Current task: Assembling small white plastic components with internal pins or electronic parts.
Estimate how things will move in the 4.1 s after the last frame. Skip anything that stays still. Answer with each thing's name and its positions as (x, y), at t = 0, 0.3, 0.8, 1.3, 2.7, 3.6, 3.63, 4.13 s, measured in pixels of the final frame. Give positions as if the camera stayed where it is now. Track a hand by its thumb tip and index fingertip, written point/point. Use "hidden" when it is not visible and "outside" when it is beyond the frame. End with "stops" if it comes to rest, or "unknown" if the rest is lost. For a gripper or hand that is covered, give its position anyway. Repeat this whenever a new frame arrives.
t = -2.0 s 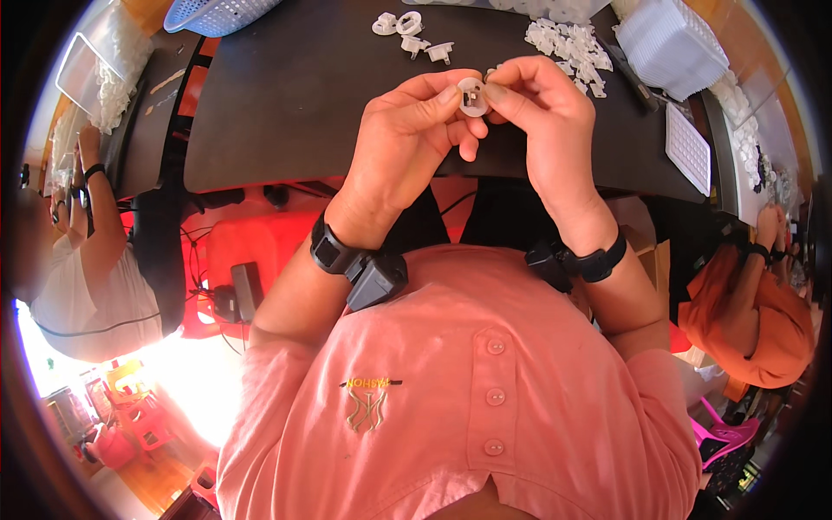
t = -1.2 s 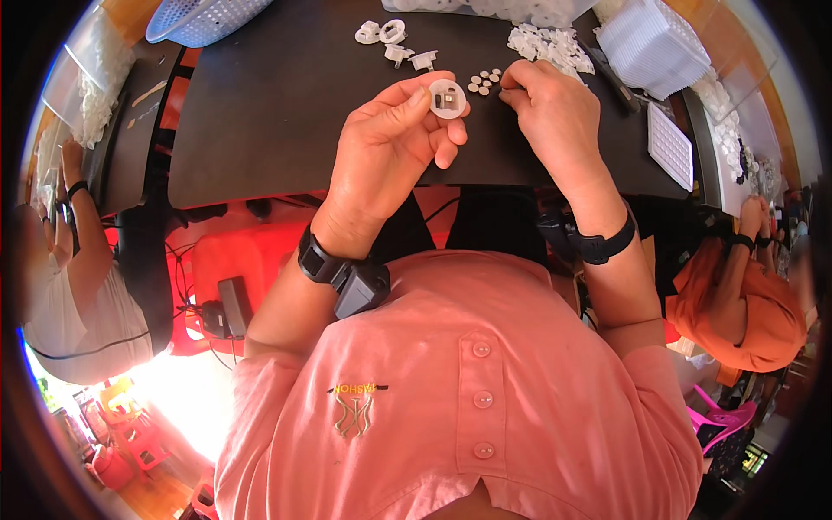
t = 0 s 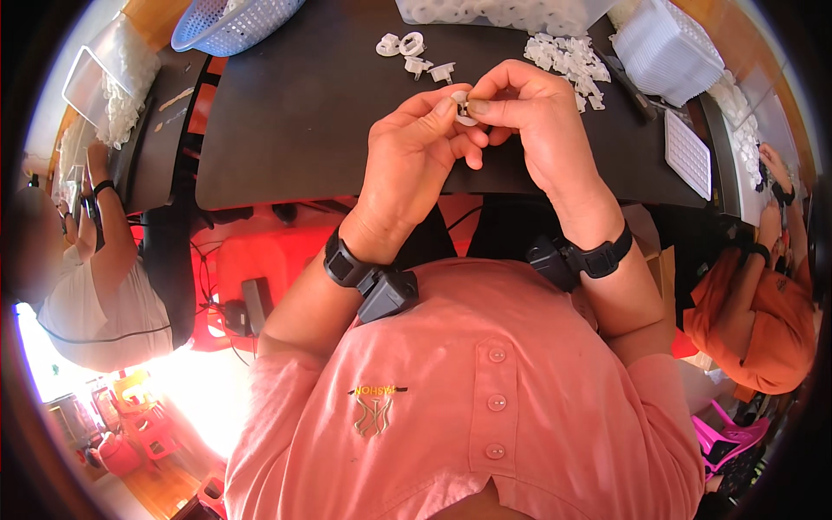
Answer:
round white plastic housing: (464, 108) (464, 104) (480, 118) (482, 121) (470, 115) stops
left hand: (445, 98)/(471, 93) (447, 96)/(470, 91) (491, 129)/(491, 97) (492, 135)/(493, 103) (448, 112)/(468, 95) (438, 104)/(466, 95) stops
right hand: (474, 107)/(480, 105) (475, 98)/(481, 96) (490, 121)/(496, 123) (493, 124)/(497, 126) (486, 106)/(483, 97) (474, 108)/(483, 113) stops

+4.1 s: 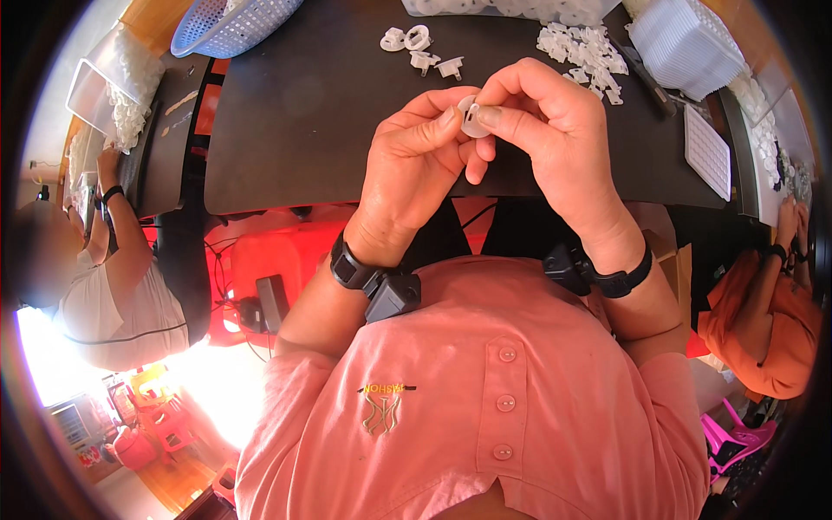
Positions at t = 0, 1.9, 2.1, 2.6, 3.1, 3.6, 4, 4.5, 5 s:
round white plastic housing: (473, 116) (461, 87) (474, 101) (502, 116) (510, 130) (510, 133) (456, 105) (463, 115) (484, 120)
left hand: (447, 105)/(477, 94) (427, 90)/(439, 72) (447, 99)/(469, 78) (469, 117)/(485, 97) (473, 109)/(502, 111) (478, 118)/(509, 119) (431, 106)/(460, 87) (435, 106)/(461, 91) (462, 114)/(484, 101)
right hand: (482, 112)/(494, 120) (477, 99)/(477, 85) (489, 116)/(490, 103) (507, 134)/(508, 96) (535, 122)/(516, 90) (528, 119)/(509, 83) (548, 92)/(542, 81) (555, 111)/(548, 99) (557, 110)/(552, 103)

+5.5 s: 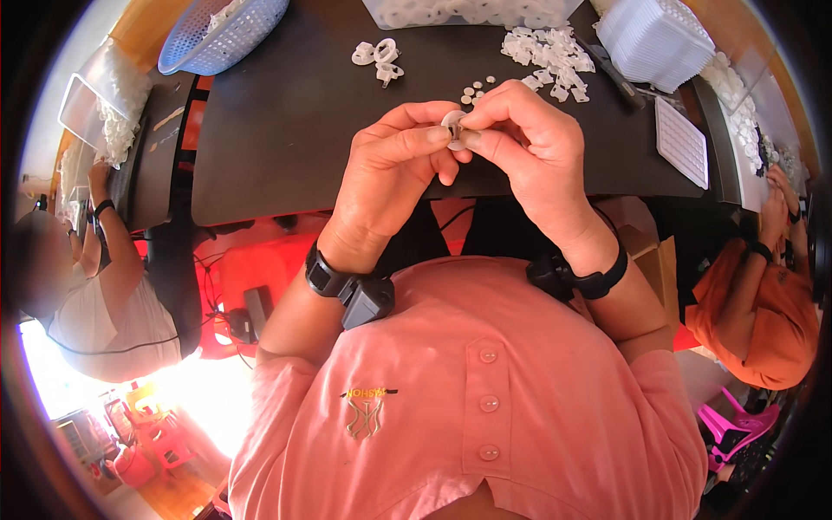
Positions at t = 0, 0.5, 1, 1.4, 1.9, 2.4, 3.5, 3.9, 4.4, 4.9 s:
round white plastic housing: (455, 130) (451, 134) (431, 121) (431, 126) (440, 123) (440, 125) (444, 128) (439, 122) (434, 117) (454, 121)
silver button battery: (459, 130) (452, 134) (435, 121) (433, 125) (443, 122) hidden hidden hidden hidden hidden
silver button battery: hidden hidden hidden hidden (462, 98) (443, 125) (446, 127) (441, 125) (438, 121) hidden
left hand: (436, 127)/(455, 112) (438, 132)/(451, 116) (403, 116)/(431, 100) (404, 120)/(432, 106) (417, 117)/(443, 100) (422, 114)/(446, 103) (426, 114)/(451, 108) (423, 111)/(446, 105) (412, 110)/(439, 96) (435, 122)/(452, 100)
right hand: (471, 130)/(476, 132) (462, 130)/(470, 127) (492, 103)/(493, 101) (486, 100)/(485, 99) (474, 102)/(477, 99) (456, 127)/(463, 126) (454, 132)/(465, 132) (449, 119)/(456, 124) (453, 117)/(458, 116) (473, 145)/(468, 129)

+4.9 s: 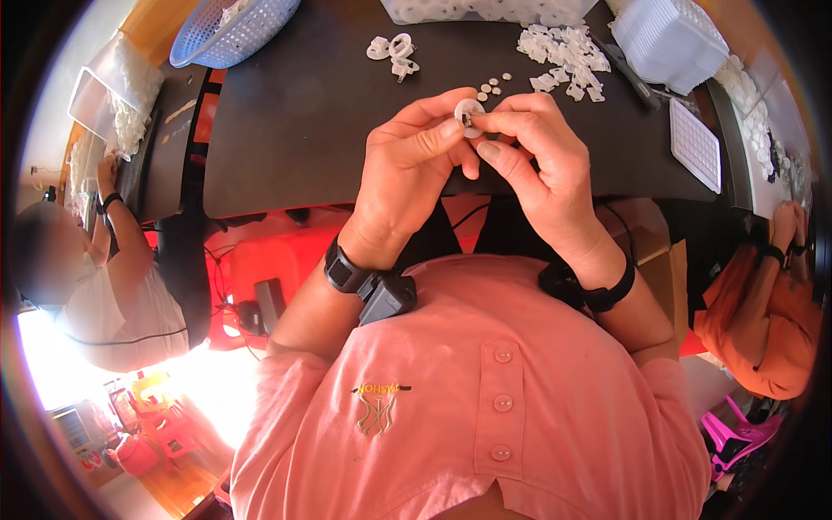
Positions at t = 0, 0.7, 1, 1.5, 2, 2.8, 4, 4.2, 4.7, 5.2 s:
round white plastic housing: (469, 117) (479, 122) (481, 121) (479, 129) (474, 132) (456, 117) (453, 118) (453, 120) (457, 129) (460, 131)
small white plastic cover: hidden hidden hidden (571, 95) (574, 118) (461, 115) (456, 115) (456, 118) (459, 127) (462, 130)
left hand: (450, 118)/(468, 95) (493, 139)/(491, 107) (488, 135)/(490, 106) (471, 131)/(481, 105) (464, 133)/(476, 106) (432, 114)/(457, 93) (428, 108)/(455, 96) (431, 113)/(455, 99) (435, 118)/(455, 104) (440, 125)/(461, 112)
right hand: (489, 142)/(483, 125) (493, 125)/(501, 126) (497, 129)/(496, 127) (591, 117)/(586, 105) (581, 146)/(581, 127) (476, 106)/(481, 111) (467, 114)/(470, 124) (468, 114)/(473, 114) (456, 120)/(453, 102) (459, 125)/(452, 101)

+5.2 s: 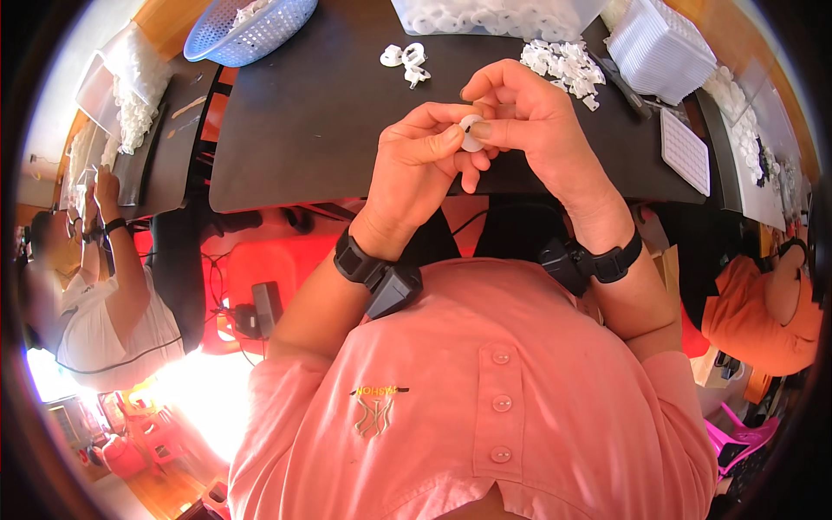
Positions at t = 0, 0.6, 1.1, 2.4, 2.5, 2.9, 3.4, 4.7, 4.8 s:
round white plastic housing: (472, 133) (468, 126) (473, 128) (469, 122) (472, 122) outside (477, 97) hidden hidden
small white plastic cover: (474, 131) (471, 124) (475, 126) (471, 121) (475, 120) outside (481, 96) hidden hidden
left hand: (454, 126)/(473, 115) (441, 120)/(467, 106) (451, 121)/(469, 108) (445, 118)/(467, 103) (447, 111)/(470, 99) (397, 90)/(418, 83) (446, 90)/(471, 80) (395, 95)/(382, 75) (403, 86)/(371, 54)
right hand: (472, 126)/(466, 105) (476, 129)/(480, 101) (483, 124)/(483, 94) (470, 117)/(474, 91) (477, 105)/(478, 80) outside (502, 71)/(485, 43) outside (429, 42)/(398, 30)

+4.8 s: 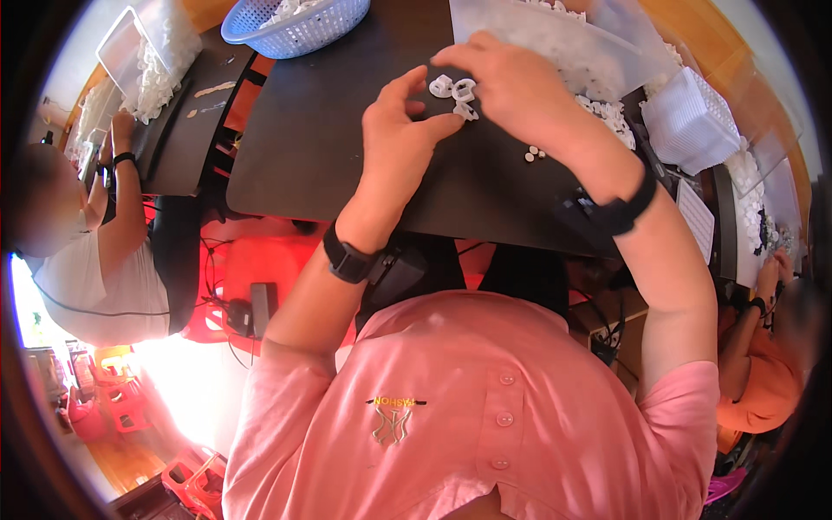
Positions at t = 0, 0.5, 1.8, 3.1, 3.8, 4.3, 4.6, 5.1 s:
round white plastic housing: (464, 90) (524, 87) (530, 179) (488, 170) (492, 131) (496, 134) (496, 137) (512, 161)
left hand: (452, 121)/(424, 78) (497, 146)/(470, 95) (513, 173)/(523, 160) (467, 163)/(492, 153) (467, 129)/(483, 112) (475, 127)/(492, 120) (474, 128)/(493, 121) (491, 151)/(512, 144)
right hand: (485, 81)/(457, 61) (520, 105)/(500, 72) (538, 185)/(540, 163) (547, 158)/(536, 157) (475, 224)/(482, 219) (460, 234)/(454, 224) (464, 238)/(460, 224) (524, 171)/(525, 162)

